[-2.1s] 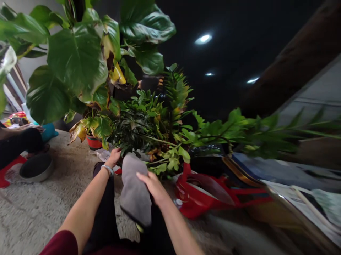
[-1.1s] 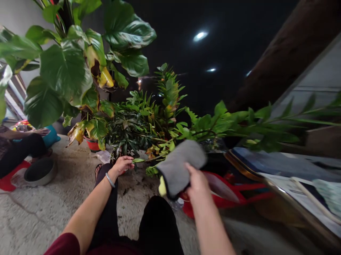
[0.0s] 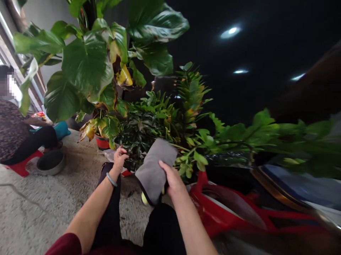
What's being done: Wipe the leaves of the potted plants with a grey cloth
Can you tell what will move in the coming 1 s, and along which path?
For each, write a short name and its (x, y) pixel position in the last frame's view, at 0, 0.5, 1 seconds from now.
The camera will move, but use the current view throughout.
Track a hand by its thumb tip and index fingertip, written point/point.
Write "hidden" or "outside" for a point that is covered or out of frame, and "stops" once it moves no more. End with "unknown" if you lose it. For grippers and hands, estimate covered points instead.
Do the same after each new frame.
grey cloth with yellow underside: (155, 170) (153, 154) (142, 154)
left hand: (128, 156)/(126, 153) (134, 160)/(136, 153) (133, 160)/(133, 157)
right hand: (158, 160)/(158, 163) (155, 152)/(154, 153) (143, 155)/(143, 155)

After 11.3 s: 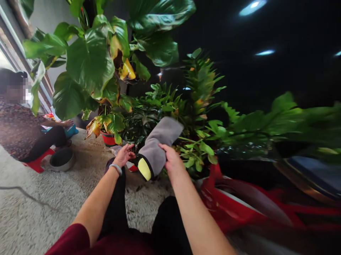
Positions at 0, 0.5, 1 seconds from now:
grey cloth with yellow underside: (158, 147) (167, 167) (180, 193)
left hand: (127, 145)/(134, 146) (139, 154)/(142, 154) (144, 153)/(147, 152)

